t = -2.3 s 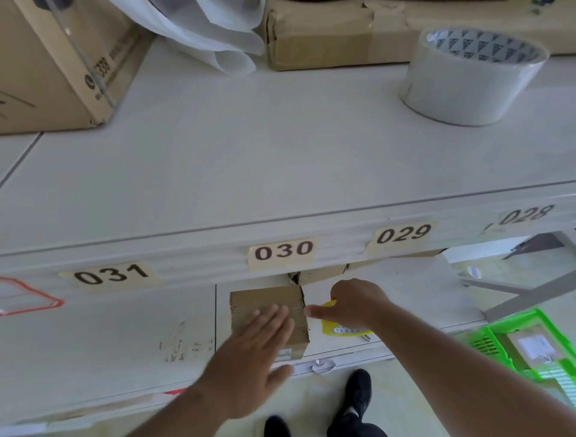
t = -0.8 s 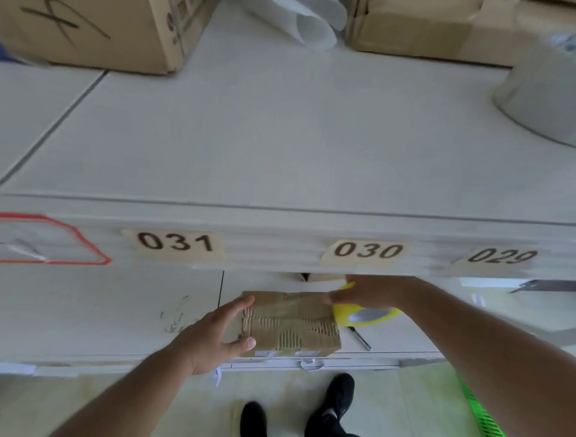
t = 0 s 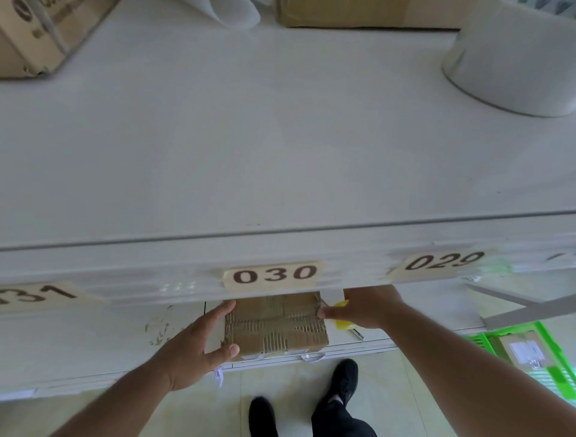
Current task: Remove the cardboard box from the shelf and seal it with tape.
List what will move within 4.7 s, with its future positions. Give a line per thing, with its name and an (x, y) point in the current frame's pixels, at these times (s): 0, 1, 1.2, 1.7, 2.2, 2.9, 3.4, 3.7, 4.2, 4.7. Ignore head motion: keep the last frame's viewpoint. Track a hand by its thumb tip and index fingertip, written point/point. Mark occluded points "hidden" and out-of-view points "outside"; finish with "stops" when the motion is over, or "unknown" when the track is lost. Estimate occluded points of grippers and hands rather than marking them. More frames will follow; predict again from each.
small cardboard box with torn label: (275, 325) (272, 322) (305, 314) (262, 330) (262, 322) (266, 321) (290, 337) (259, 340) (249, 340) (254, 342)
yellow tape roll: (347, 317) (358, 325) (370, 305) (264, 313) (358, 315) (348, 328) (335, 304) (278, 318) (256, 335) (239, 326)
left hand: (238, 348)/(232, 298) (327, 342)/(329, 279) (330, 341)/(331, 272) (235, 339)/(232, 290) (232, 338)/(230, 286) (288, 359)/(286, 279) (273, 346)/(272, 281) (241, 354)/(222, 297) (240, 291)/(265, 310) (262, 288)/(255, 295)
right hand: (318, 312)/(349, 303) (316, 308)/(358, 316) (341, 291)/(351, 287) (220, 293)/(251, 292) (313, 296)/(347, 296) (304, 312)/(346, 314) (324, 290)/(329, 289) (245, 302)/(269, 304) (231, 289)/(255, 326) (280, 290)/(265, 330)

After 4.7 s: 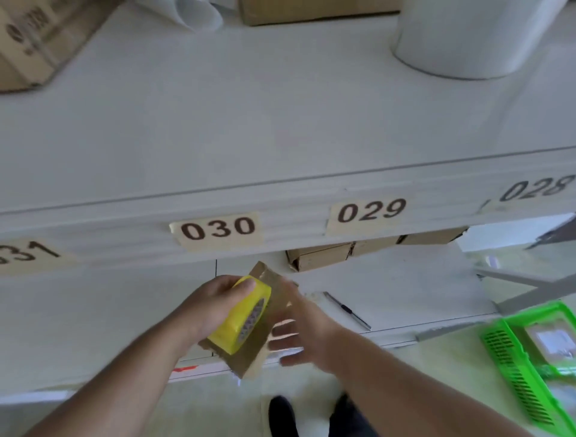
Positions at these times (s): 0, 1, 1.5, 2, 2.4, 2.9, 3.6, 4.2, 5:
small cardboard box with torn label: (255, 329) (255, 327) (256, 327) (261, 323) (256, 329) (256, 330) (257, 323) (255, 314) (280, 309)
yellow tape roll: (239, 314) (235, 323) (235, 323) (236, 324) (236, 325) (237, 326) (222, 340) (195, 335) (261, 340)
silver utility knife: (347, 311) hidden hidden (338, 299) (352, 312) stops
left hand: (259, 277)/(255, 285) (261, 284)/(261, 291) (263, 285)/(261, 291) (261, 285)/(263, 292) (262, 285)/(268, 290) (267, 292)/(265, 296) (245, 294)/(245, 281) (190, 290)/(184, 277) (240, 308)/(206, 263)
right hand: (279, 279)/(267, 319) (290, 294)/(291, 308) (294, 309)/(291, 312) (352, 300)/(356, 311) (262, 278)/(267, 280) (266, 275)/(274, 285) (253, 302)/(284, 273) (233, 376)/(254, 303) (246, 320)/(260, 276)

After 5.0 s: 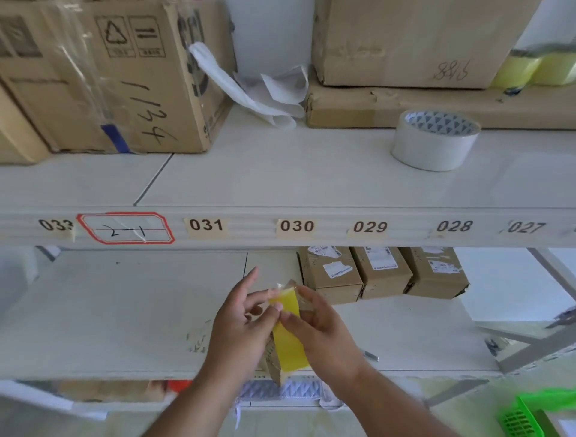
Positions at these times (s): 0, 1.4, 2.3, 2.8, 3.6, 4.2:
yellow tape roll: (290, 329) (331, 379) (329, 379) (329, 384) (319, 372) (291, 379)
left hand: (278, 302)/(259, 266) (326, 346)/(328, 338) (333, 324)/(329, 305) (331, 328)/(331, 326) (281, 319)/(283, 329) (308, 370)/(307, 386)
right hand: (281, 312)/(292, 285) (329, 346)/(327, 336) (330, 350)/(331, 345) (331, 355)/(329, 347) (337, 375)/(331, 331) (317, 341)/(300, 379)

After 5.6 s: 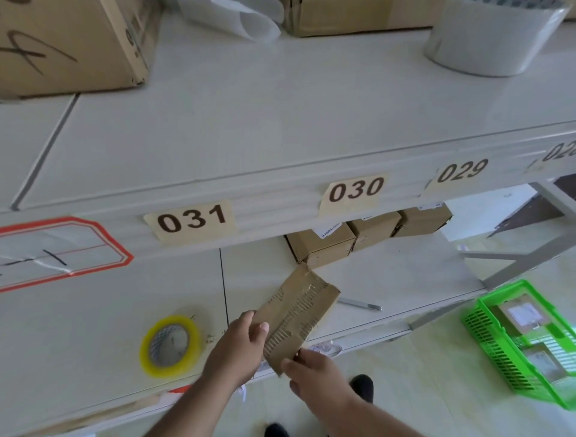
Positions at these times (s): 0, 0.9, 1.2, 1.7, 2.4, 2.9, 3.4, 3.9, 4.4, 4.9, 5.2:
small cardboard box with torn label: (293, 315) (285, 315) (287, 315) (284, 314) (268, 333) (292, 302) (286, 311) (288, 315) (293, 299) (281, 307) (286, 330)
left hand: (264, 319)/(259, 313) (262, 318)/(259, 328) (264, 318)/(261, 329) (249, 327)/(247, 326) (246, 324)/(241, 340) (255, 311)/(263, 317) (269, 317)/(266, 307) (262, 325)/(264, 325) (254, 295)/(268, 303) (260, 291)/(264, 296) (250, 303)/(268, 313)
right hand: (284, 362)/(281, 373) (288, 304)/(304, 273) (308, 279)/(318, 263) (290, 301)/(286, 289) (290, 305)/(293, 285) (274, 366)/(271, 346) (284, 306)/(289, 272) (306, 269)/(305, 270) (277, 349)/(268, 321) (281, 286)/(290, 256) (321, 282)/(322, 300)

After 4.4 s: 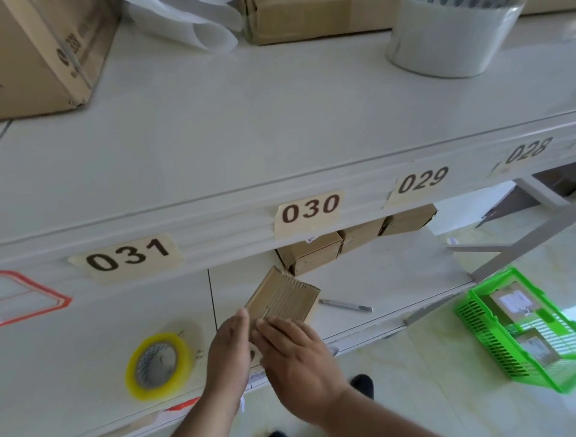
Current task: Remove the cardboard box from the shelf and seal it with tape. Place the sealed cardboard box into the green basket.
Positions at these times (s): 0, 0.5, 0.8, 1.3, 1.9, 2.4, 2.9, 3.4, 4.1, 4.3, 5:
small cardboard box with torn label: (281, 308) (271, 317) (276, 336) (327, 303) (476, 359) outside outside outside outside (537, 338) (516, 359)
left hand: (239, 308)/(255, 314) (245, 303)/(249, 308) (234, 317)/(254, 326) (304, 339)/(300, 295) outside/(539, 299) outside outside outside outside (569, 326)/(563, 318) (559, 328)/(550, 321)
right hand: (265, 362)/(255, 333) (266, 296)/(275, 264) (306, 290)/(310, 308) (359, 343)/(346, 330) outside outside outside outside outside outside outside

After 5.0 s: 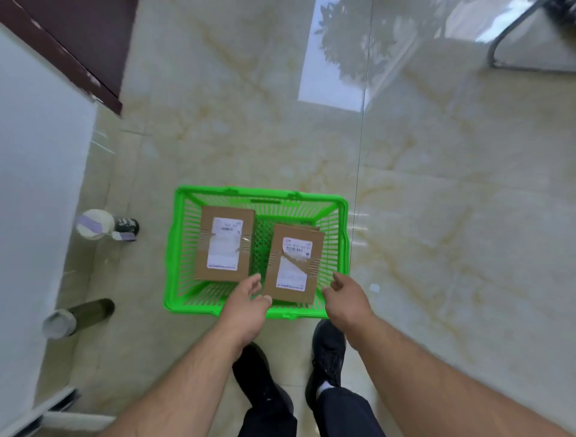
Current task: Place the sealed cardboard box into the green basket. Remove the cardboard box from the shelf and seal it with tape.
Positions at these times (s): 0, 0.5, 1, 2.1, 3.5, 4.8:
right hand: (324, 290)/(335, 276) outside/(101, 393) unknown

